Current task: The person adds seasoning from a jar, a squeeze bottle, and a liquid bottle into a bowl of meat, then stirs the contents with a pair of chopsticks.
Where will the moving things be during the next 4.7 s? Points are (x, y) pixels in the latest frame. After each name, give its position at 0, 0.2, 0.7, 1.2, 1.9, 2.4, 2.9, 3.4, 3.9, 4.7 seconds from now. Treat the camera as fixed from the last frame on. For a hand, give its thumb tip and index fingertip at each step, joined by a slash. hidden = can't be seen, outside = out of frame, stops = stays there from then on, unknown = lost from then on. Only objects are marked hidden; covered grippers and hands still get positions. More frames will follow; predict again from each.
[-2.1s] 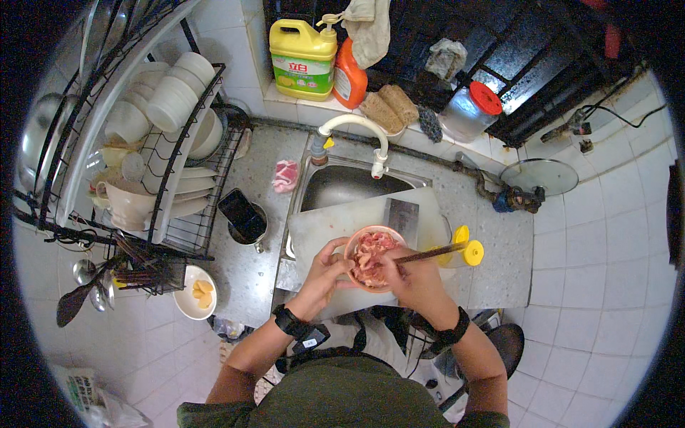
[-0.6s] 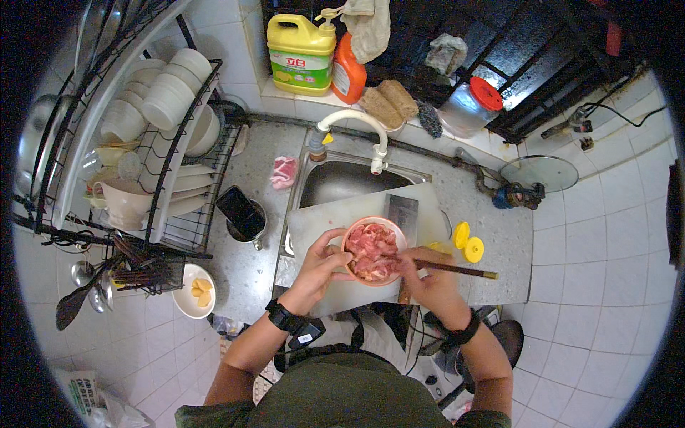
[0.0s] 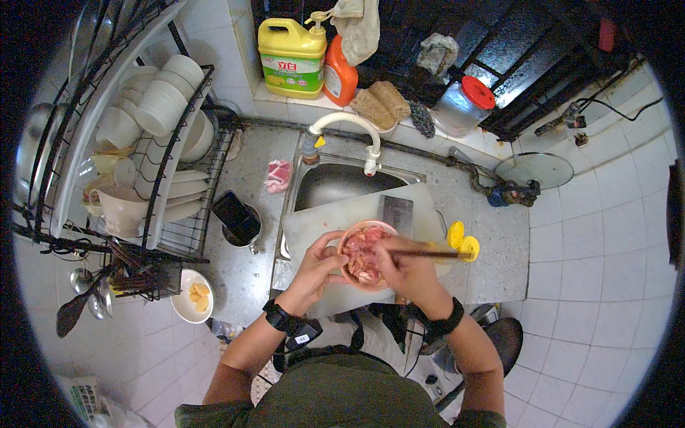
pink bowl of raw meat: (369, 255) (368, 256) (366, 255) (364, 252) (361, 251) (358, 252) (356, 253) (356, 256) (349, 255) (358, 254)
pair of brown chopsticks: (422, 254) (447, 252) (456, 254) (437, 250) (434, 257) (446, 259) (436, 260) (424, 245) (427, 244) (446, 264)
left hand: (348, 258)/(346, 234) (344, 258)/(344, 235) (340, 256)/(341, 235) (341, 256)/(338, 232) (336, 255)/(333, 234) (335, 255)/(331, 232) (334, 257)/(330, 234) (333, 261)/(332, 240) (326, 258)/(324, 240) (336, 258)/(333, 239)
right hand: (379, 249)/(379, 249) (389, 247)/(389, 244) (401, 254)/(398, 252) (401, 246)/(395, 248) (386, 246)/(384, 244) (410, 248)/(409, 250) (402, 254)/(401, 253) (395, 242)/(395, 242) (396, 240)/(396, 238) (404, 256)/(401, 256)

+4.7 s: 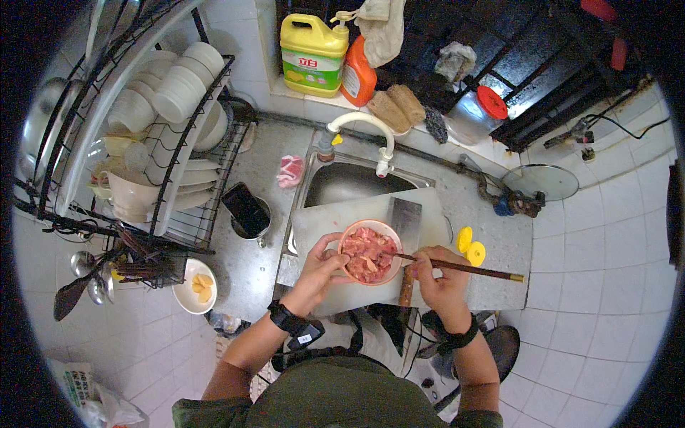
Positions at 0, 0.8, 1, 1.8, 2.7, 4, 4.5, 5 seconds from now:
pair of brown chopsticks: (458, 266) (456, 261) (436, 268) (445, 265) (438, 281) (460, 262) (440, 257) (456, 264)
left hand: (348, 256)/(346, 236) (352, 260)/(352, 237) (353, 257)/(352, 237) (347, 252)/(344, 230) (361, 256)/(359, 234) (362, 256)/(361, 234) (361, 256)/(360, 233) (358, 249)/(357, 228)
right hand: (417, 257)/(415, 257) (416, 260)/(413, 258) (409, 256)/(406, 255) (422, 255)/(418, 255) (399, 273)/(395, 270) (427, 256)/(424, 256) (410, 255)/(409, 253) (420, 251)/(419, 250)

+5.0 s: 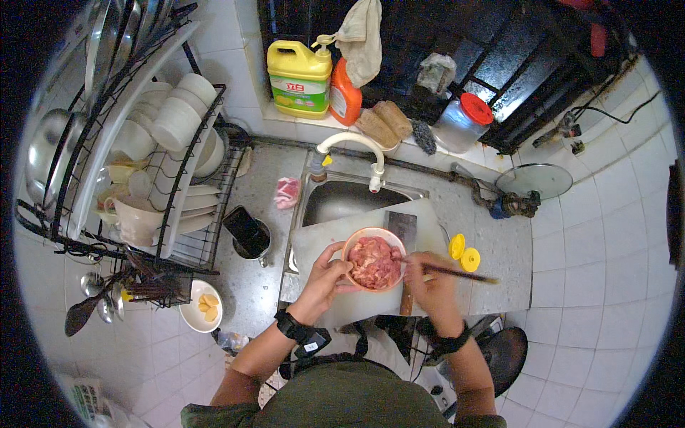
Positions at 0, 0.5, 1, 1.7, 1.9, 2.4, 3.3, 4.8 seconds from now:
pair of brown chopsticks: (446, 271) (457, 276) (431, 277) (448, 251) (428, 257) (449, 275) (440, 290) (456, 273)
right hand: (410, 262)/(409, 261) (413, 267)/(410, 266) (401, 264)/(401, 263) (417, 252)/(416, 258) (392, 265)/(391, 269) (403, 276)/(401, 276) (402, 277)/(400, 277) (419, 265)/(414, 268)

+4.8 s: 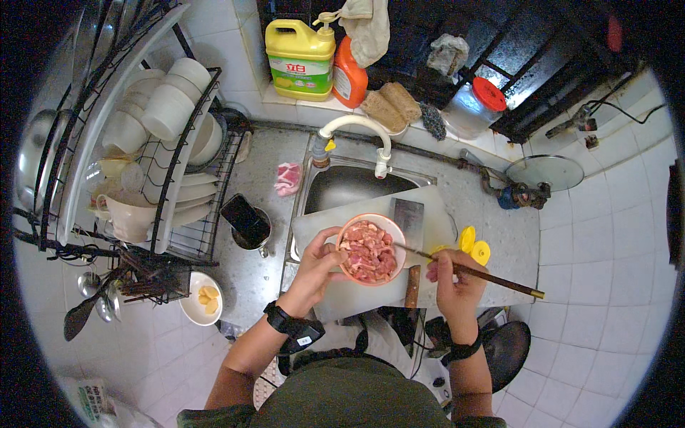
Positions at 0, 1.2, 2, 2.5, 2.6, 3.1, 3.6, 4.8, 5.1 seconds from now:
pink bowl of raw meat: (370, 249) (380, 260) (375, 259) (380, 261) (380, 261) (370, 260) (373, 261) stops
pair of brown chopsticks: (468, 270) (456, 270) (437, 266) (458, 263) (443, 273) (462, 264) (448, 280) (441, 268) (441, 263)
left hand: (346, 252)/(344, 229) (354, 261)/(355, 238) (351, 261)/(351, 238) (358, 264)/(357, 241) (356, 263)/(356, 240) (345, 261)/(345, 239) (348, 262)/(347, 239) (355, 261)/(356, 237) (353, 263)/(353, 241)
right hand: (429, 260)/(424, 262) (405, 258)/(402, 256) (405, 263)/(404, 263) (416, 259)/(414, 259) (402, 267)/(398, 267) (421, 265)/(418, 269) (412, 271)/(410, 268) (395, 259)/(394, 261) (391, 261)/(390, 263)

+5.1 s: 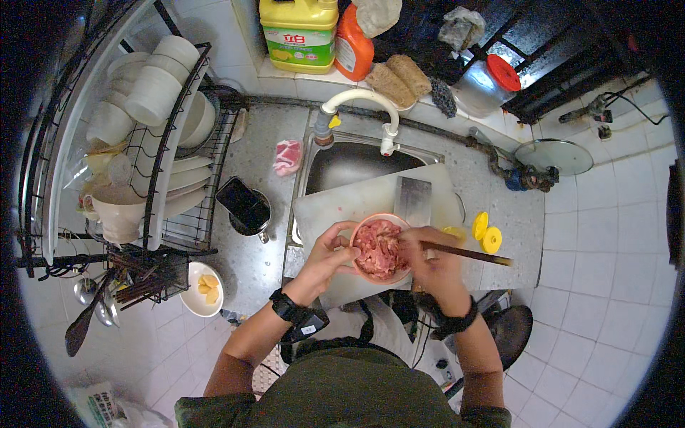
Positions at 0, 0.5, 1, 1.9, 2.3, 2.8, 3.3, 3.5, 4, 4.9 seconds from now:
pink bowl of raw meat: (383, 248) (368, 244) (362, 248) (362, 249) (363, 246) stops
pair of brown chopsticks: (453, 250) (452, 269) (411, 257) (422, 260) (419, 255) (426, 259) (405, 251) (417, 268) (418, 253) (414, 265)
left hand: (359, 249)/(358, 225) (349, 248)/(346, 227) (342, 248)/(343, 235) stops
right hand: (401, 249)/(399, 250) (413, 257)/(412, 259) (382, 247)/(381, 244) (385, 249)/(384, 247) (391, 248)/(391, 246) (387, 246)/(385, 247) (378, 245)/(378, 242) (388, 258)/(388, 254) (387, 249)/(386, 248) (390, 248)/(388, 246)

